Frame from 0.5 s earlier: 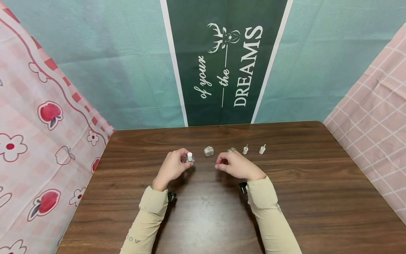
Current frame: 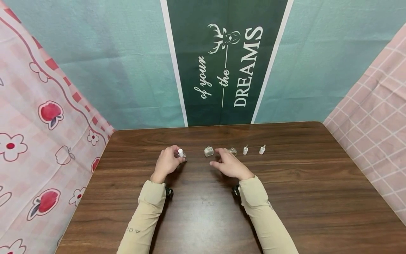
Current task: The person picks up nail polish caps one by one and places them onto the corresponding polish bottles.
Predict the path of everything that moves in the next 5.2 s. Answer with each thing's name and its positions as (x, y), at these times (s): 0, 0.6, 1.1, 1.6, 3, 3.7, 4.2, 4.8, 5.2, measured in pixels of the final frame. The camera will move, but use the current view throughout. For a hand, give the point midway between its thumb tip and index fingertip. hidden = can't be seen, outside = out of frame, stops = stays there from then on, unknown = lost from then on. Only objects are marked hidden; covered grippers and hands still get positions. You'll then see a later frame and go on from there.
left hand: (187, 158) (184, 156) (185, 155) (185, 154) (184, 151) (183, 146) (201, 154) (207, 158) (211, 158)

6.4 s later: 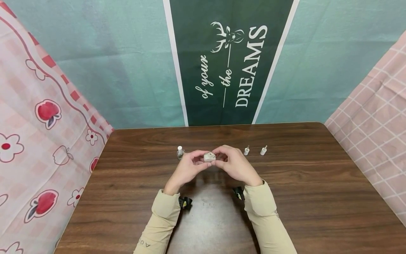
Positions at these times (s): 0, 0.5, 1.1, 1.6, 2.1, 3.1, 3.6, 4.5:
right hand: (215, 160) (214, 160) (245, 144) (276, 138) (276, 146) (269, 151) stops

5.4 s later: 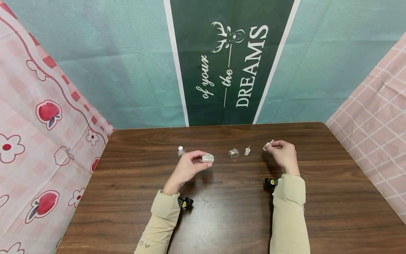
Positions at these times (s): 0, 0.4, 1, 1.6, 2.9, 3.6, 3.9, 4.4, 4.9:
white nail polish brush cap: (267, 146) (263, 143) (254, 139) (246, 144) (237, 143) (231, 148) (230, 148) (229, 149) (226, 151)
left hand: (214, 162) (215, 162) (215, 162) (215, 159) (212, 154) stops
right hand: (274, 146) (269, 143) (258, 139) (248, 144) (239, 145) (233, 150) (232, 150) (231, 151) (228, 153)

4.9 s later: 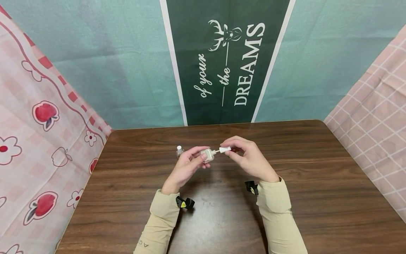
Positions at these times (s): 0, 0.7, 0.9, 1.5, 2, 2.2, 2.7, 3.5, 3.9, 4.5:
white nail polish brush cap: (225, 150) (221, 151) (221, 151) (220, 152) (219, 152) (219, 153) (218, 154) stops
right hand: (227, 151) (224, 153) (224, 153) (222, 154) (221, 155) (221, 156) stops

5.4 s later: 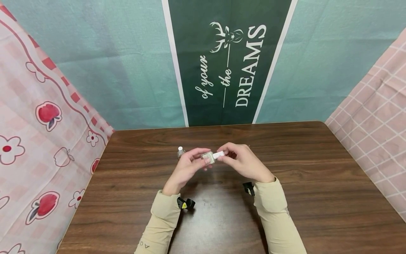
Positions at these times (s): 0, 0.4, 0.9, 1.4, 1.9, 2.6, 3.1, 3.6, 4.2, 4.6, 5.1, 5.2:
right hand: (221, 159) (222, 159) (223, 159) (223, 160) (220, 159) (221, 159) (221, 159) (217, 157) (215, 158) stops

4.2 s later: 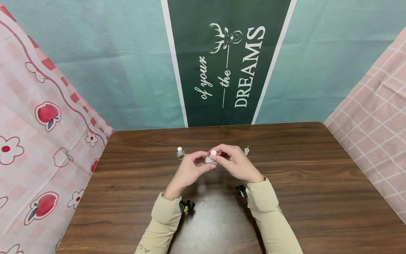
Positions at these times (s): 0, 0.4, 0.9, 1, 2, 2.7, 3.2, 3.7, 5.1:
white nail polish brush cap: (213, 154) (214, 153) (211, 153) (211, 153) (207, 153) (206, 155) (205, 155) (203, 157) (205, 149)
left hand: (219, 163) (219, 162) (216, 161) (215, 160) (212, 159) (213, 166) (212, 163) (210, 163) (211, 154)
right hand: (214, 158) (215, 158) (213, 158) (212, 157) (209, 157) (207, 160) (206, 159) (204, 161) (258, 148)

